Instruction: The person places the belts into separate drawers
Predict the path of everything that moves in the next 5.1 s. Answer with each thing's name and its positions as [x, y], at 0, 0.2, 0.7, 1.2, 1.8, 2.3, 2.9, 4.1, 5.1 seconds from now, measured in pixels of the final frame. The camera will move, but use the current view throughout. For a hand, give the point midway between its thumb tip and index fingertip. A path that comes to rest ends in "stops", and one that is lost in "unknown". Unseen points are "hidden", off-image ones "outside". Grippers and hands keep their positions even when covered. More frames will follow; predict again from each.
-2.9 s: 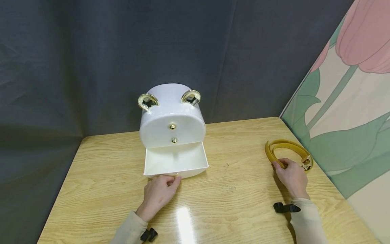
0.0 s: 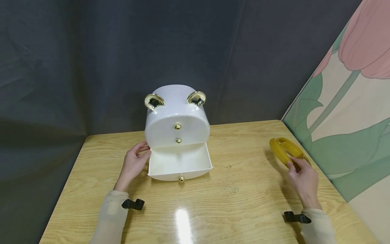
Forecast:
coiled yellow belt: [289, 152] [288, 151] [283, 150] [275, 149] [270, 150] [264, 151] [255, 154] [226, 157] [205, 163]
right hand: [294, 160] [293, 160] [289, 160] [282, 160] [278, 162] [272, 163] [265, 165] [237, 169] [218, 177]

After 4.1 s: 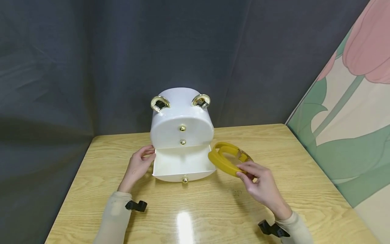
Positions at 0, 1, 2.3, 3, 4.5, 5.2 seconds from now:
coiled yellow belt: [230, 159] [208, 164] [188, 167] [185, 162] [178, 156] [179, 160]
right hand: [241, 171] [221, 179] [201, 178] [196, 172] [188, 161] [187, 166]

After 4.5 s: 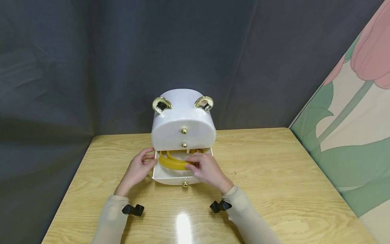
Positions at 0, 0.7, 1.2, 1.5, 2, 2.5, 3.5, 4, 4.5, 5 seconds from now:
right hand: [189, 164] [188, 169] [193, 175] [193, 174] [193, 176] [192, 177] [195, 175] [188, 194] [188, 187] [189, 182]

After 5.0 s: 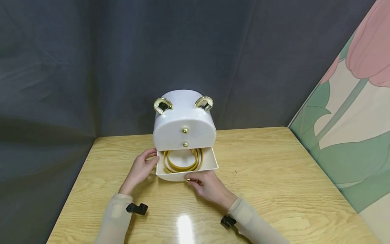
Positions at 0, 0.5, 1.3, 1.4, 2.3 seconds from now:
left hand: [162, 153] [162, 153] [162, 153] [162, 153] [159, 138]
right hand: [190, 181] [190, 178] [189, 174] [189, 174] [188, 168]

